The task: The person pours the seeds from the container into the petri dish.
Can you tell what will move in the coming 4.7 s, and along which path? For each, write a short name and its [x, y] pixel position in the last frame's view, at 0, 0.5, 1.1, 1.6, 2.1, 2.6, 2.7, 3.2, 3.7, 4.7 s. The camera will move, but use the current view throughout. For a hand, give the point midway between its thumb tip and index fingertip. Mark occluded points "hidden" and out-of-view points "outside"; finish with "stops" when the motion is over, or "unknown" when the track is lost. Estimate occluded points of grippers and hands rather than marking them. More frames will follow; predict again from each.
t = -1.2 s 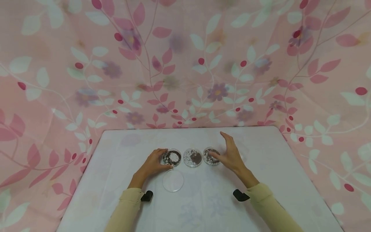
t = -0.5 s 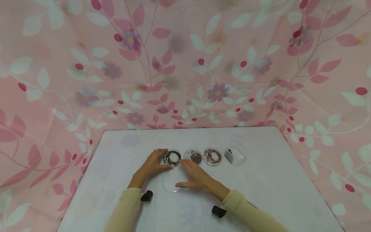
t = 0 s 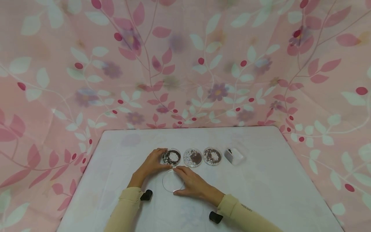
clear round petri dish lid: [173, 180] [173, 180] [174, 180] [181, 169] [189, 157] [190, 151] [189, 150] [187, 147] [183, 146] [179, 149]
right hand: [172, 182] [172, 182] [173, 181] [179, 169] [185, 158] [187, 151] [186, 150] [183, 147] [180, 146] [177, 149]

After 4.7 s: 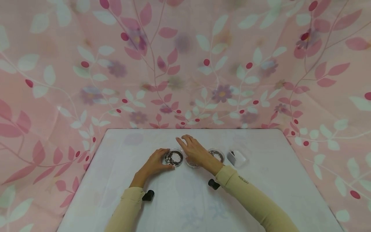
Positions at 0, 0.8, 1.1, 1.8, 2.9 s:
clear round petri dish lid: [182, 150] [176, 153] [175, 154] [173, 156] [171, 157]
right hand: [180, 150] [173, 153] [171, 155] [167, 159] [165, 161]

